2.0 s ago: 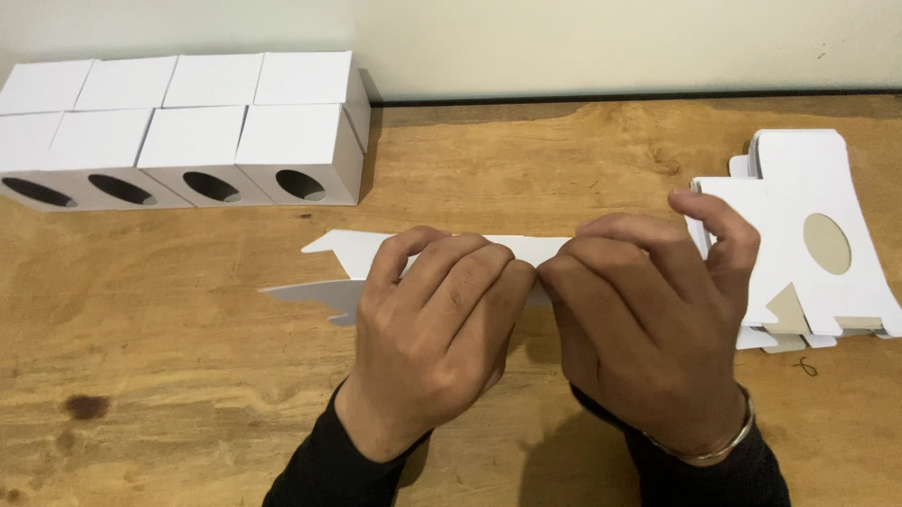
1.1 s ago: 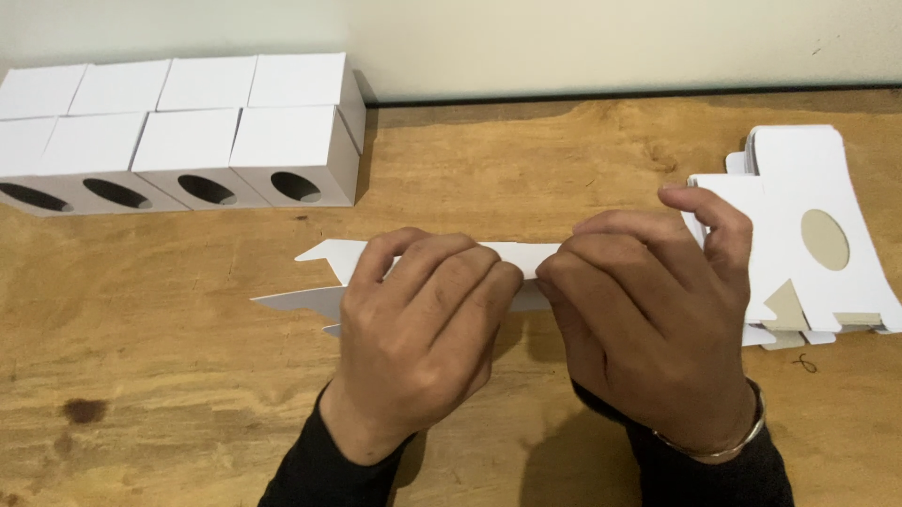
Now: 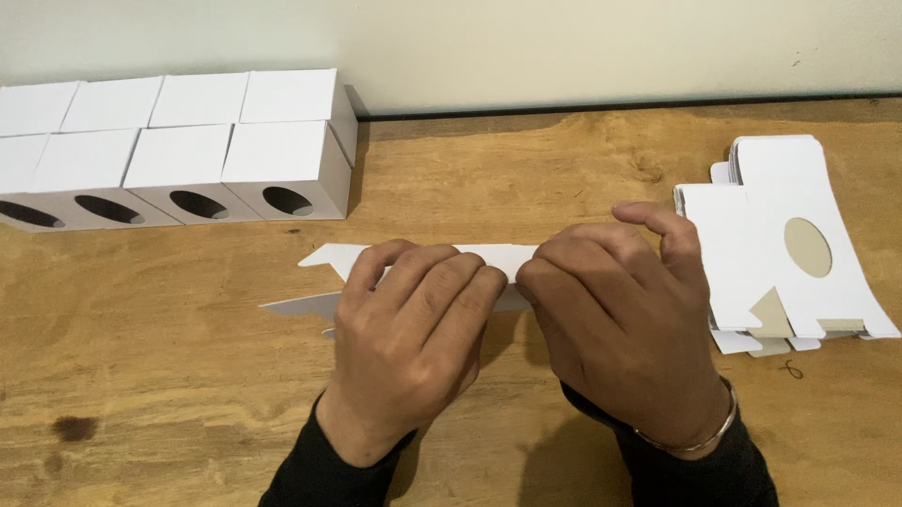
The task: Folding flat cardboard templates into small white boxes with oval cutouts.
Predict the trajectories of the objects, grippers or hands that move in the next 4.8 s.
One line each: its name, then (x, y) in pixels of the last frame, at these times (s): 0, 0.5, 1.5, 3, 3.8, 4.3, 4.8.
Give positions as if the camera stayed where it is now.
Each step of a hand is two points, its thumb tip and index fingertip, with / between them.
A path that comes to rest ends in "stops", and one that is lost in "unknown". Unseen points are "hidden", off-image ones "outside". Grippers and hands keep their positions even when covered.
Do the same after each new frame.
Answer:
white cardboard box template with oval cutout: (490, 275) (502, 280) (503, 280) (523, 280) (529, 276) (529, 277) (536, 279)

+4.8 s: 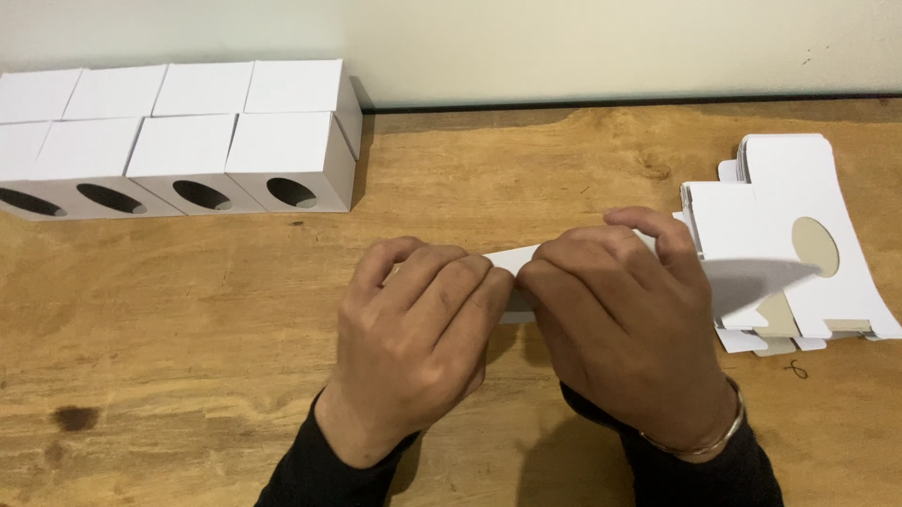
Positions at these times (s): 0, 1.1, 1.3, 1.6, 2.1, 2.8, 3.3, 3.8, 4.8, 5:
white cardboard box template with oval cutout: (547, 279) (546, 279) (549, 279) (552, 282) (554, 276) (548, 268) (543, 214) (542, 194) (495, 249) (499, 251)
left hand: (485, 276)/(498, 281) (476, 286)/(496, 279) (492, 280)/(492, 279) (468, 285)/(493, 283) (469, 281)/(488, 288) (487, 282)/(483, 253) (483, 250)/(337, 133) (468, 247)/(403, 161) (456, 247)/(478, 261) (457, 245)/(478, 256)
right hand: (551, 273)/(526, 270) (547, 278)/(523, 271) (552, 274)/(532, 272) (553, 273)/(537, 272) (547, 268)/(548, 273) (565, 252)/(575, 262) (695, 208)/(705, 204) (716, 164)/(723, 156) (529, 265)/(521, 267) (528, 253)/(531, 252)

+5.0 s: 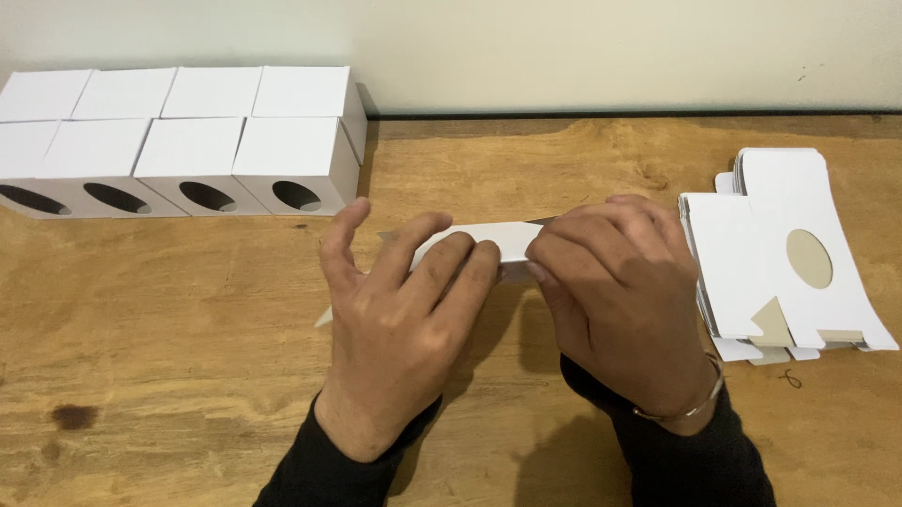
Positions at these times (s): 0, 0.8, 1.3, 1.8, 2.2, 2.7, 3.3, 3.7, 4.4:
white cardboard box template with oval cutout: (505, 251) (470, 245) (494, 246) (500, 250) (499, 239) (509, 244) stops
left hand: (465, 244)/(484, 255) (470, 259)/(497, 265) (502, 257)/(507, 268) (481, 255)/(501, 267) (479, 261)/(500, 270) (484, 261)/(501, 267) (475, 263)/(494, 259) stops
right hand: (533, 254)/(535, 253) (535, 265)/(543, 235) (553, 255)/(548, 265) (547, 255)/(530, 264) (530, 254)/(531, 265) (544, 246)/(533, 268) (542, 242)/(535, 261) (537, 252)/(522, 265) (552, 258)/(521, 266)

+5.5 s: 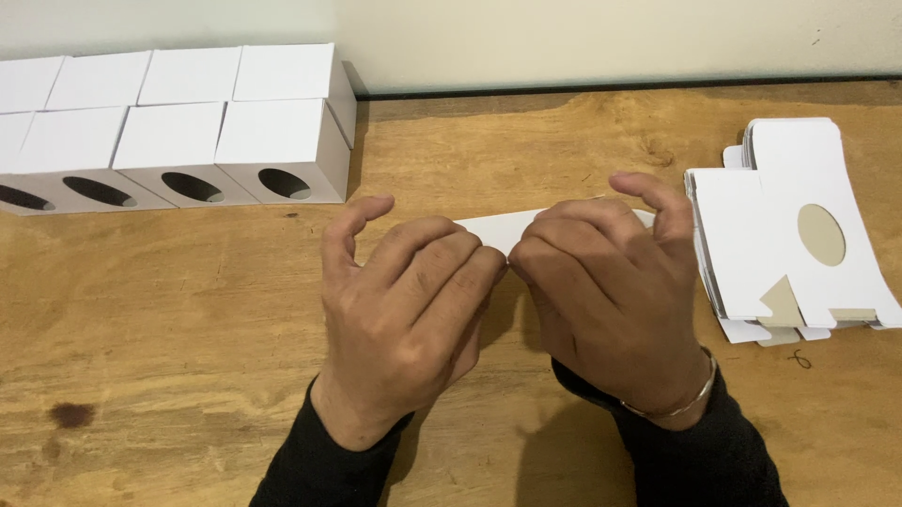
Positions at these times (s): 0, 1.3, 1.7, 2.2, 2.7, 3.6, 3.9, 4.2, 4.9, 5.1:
left hand: (465, 258)/(494, 259) (463, 263)/(493, 263) (475, 268)/(495, 266) (486, 263)/(490, 267) (477, 272)/(485, 277) (472, 280)/(504, 269) (468, 272)/(500, 265) (470, 265)/(496, 263) (456, 270)/(491, 273) (457, 263)/(492, 271)
right hand: (552, 248)/(517, 259) (537, 251)/(518, 258) (542, 253)/(521, 265) (534, 254)/(524, 267) (534, 249)/(526, 257) (539, 252)/(530, 261) (534, 249)/(530, 258) (545, 252)/(524, 265) (538, 248)/(530, 269) (533, 248)/(537, 262)

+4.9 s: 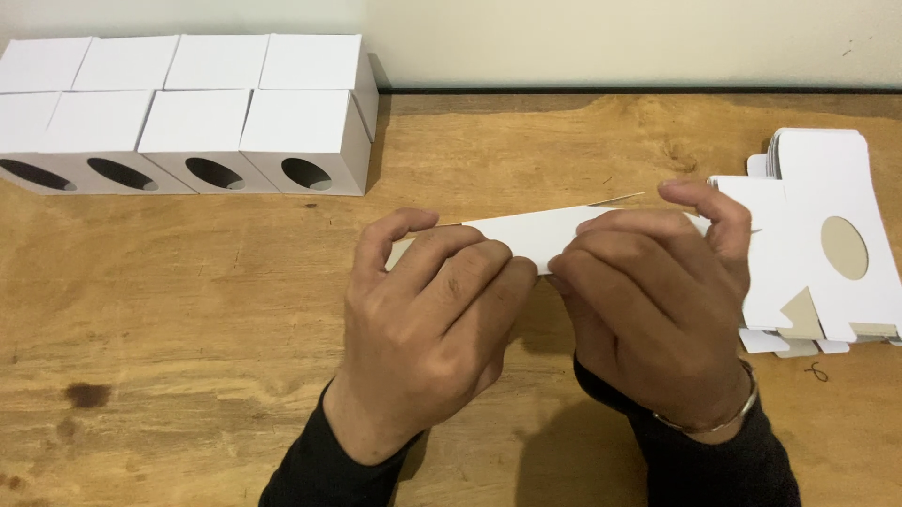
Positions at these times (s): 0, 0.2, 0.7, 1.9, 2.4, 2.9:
left hand: (489, 269)/(522, 274) (492, 262)/(523, 271) (491, 263)/(523, 270) (507, 273)/(525, 270) (513, 271)/(529, 273) (517, 266)/(533, 268)
right hand: (571, 250)/(560, 271) (566, 250)/(568, 264) (582, 247)/(569, 273) (595, 254)/(569, 276) (598, 266)/(569, 278) (577, 256)/(570, 270)

